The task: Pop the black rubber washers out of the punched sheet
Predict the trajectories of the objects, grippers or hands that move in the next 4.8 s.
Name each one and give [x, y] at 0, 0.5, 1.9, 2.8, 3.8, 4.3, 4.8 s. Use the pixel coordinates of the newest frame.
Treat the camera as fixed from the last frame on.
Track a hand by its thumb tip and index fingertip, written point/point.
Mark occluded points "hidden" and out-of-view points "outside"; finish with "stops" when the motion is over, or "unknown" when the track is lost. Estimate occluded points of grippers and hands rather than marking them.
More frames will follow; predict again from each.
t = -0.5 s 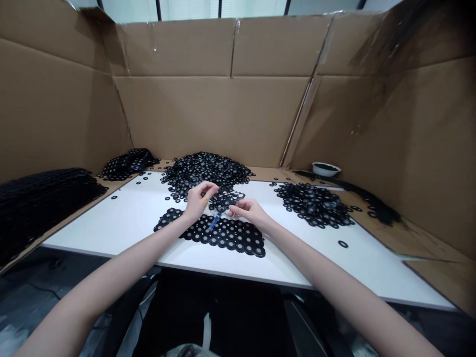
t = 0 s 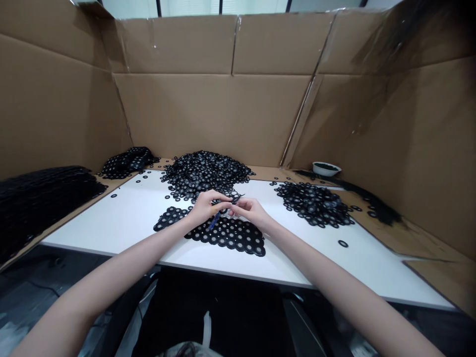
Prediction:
black rubber lattice sheet with large holes: [227, 198] [225, 198] [220, 190] [136, 160] [50, 182] outside hidden
left hand: [230, 204]/[231, 203] [223, 191]/[224, 195] [228, 175]/[234, 176] [121, 122]/[131, 117] unknown
right hand: [230, 207]/[231, 212] [230, 206]/[231, 214] [234, 200]/[229, 200] [227, 212]/[223, 215] unknown

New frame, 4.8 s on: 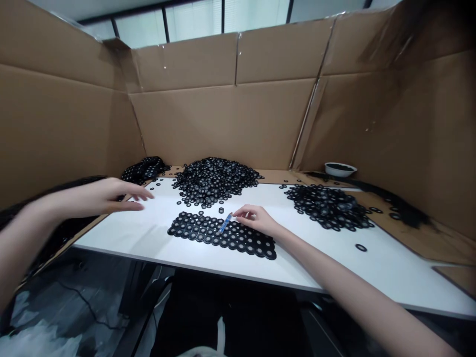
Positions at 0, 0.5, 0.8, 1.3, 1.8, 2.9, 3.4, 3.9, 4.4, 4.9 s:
black punched sheet full of washers: [221, 234] [221, 234] [221, 234] [226, 234] [226, 229] [225, 230] [224, 228] [229, 227] stops
small blue hand tool: [225, 224] [224, 225] [226, 223] [225, 218] [224, 215] [216, 204] [215, 203] [202, 214] [205, 211] [208, 206]
right hand: [236, 218]/[233, 218] [253, 227]/[253, 221] [264, 245]/[254, 225] [262, 242]/[259, 228] [256, 224]/[256, 219] [256, 226]/[256, 220] [259, 222]/[260, 218] stops

